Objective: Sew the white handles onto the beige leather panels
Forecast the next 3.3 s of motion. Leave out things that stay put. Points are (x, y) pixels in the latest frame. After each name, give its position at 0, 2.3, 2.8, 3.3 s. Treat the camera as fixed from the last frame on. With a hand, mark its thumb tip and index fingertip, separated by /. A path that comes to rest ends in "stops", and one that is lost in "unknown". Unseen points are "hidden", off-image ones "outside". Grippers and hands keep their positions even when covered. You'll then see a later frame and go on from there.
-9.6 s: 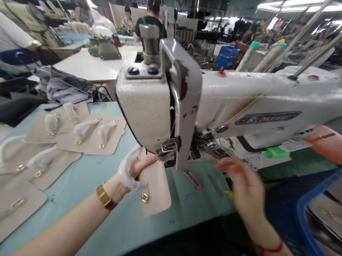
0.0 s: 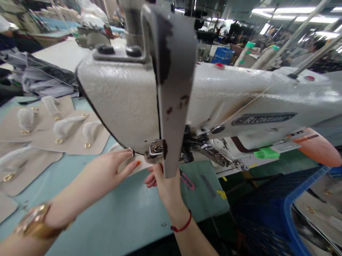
beige leather panel with white handle: (131, 158) hidden (117, 203) (128, 211)
right hand: (154, 161)/(147, 173) (161, 199)/(158, 207) (147, 164)/(141, 178) (150, 167)/(152, 181)

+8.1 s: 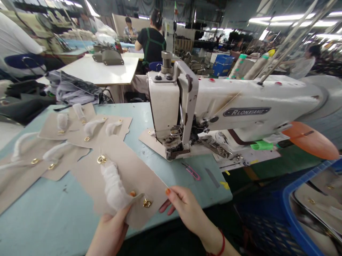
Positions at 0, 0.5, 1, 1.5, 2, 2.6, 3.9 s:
beige leather panel with white handle: (119, 181) (141, 145) (151, 138) (150, 146) (149, 143) (149, 143) (138, 151)
left hand: (133, 194)/(130, 185) (141, 157)/(143, 155) (154, 141)/(149, 144) (150, 150)/(154, 156) (151, 152)/(147, 163) (151, 152)/(145, 163) (156, 160)/(156, 173)
right hand: (166, 189)/(160, 203) (163, 165)/(163, 180) (165, 153)/(164, 167) (165, 155)/(165, 166) (164, 155)/(159, 165) (164, 151)/(157, 167) (164, 153)/(161, 168)

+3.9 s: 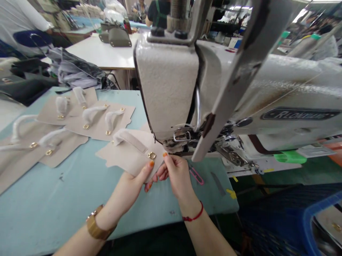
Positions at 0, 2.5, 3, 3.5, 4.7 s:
beige leather panel with white handle: (132, 151) (145, 174) (148, 172) (141, 173) (126, 165)
pink thread snips: (196, 175) (198, 174) (201, 181) stops
left hand: (155, 162)/(154, 177) (132, 178)/(135, 179) (155, 166)/(159, 147) (156, 164)/(160, 151) (159, 163)/(159, 154)
right hand: (165, 153)/(161, 171) (201, 175)/(199, 172) (173, 164)/(166, 170) (167, 165)/(160, 166) (169, 159)/(167, 170)

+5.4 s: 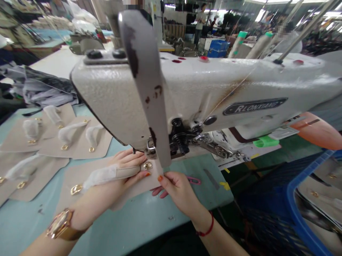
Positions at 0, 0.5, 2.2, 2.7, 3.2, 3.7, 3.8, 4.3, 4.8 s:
beige leather panel with white handle: (110, 181) (108, 180) (105, 177) (105, 167) (107, 162) (118, 170) (116, 169) (120, 170) (119, 171)
right hand: (158, 176)/(153, 185) (158, 172)/(154, 183) (159, 171)/(156, 185) (158, 162)/(155, 177) (156, 157)/(155, 173) (156, 158)/(157, 173) (157, 158)/(156, 173) (160, 159)/(159, 174) (165, 183)/(162, 191)

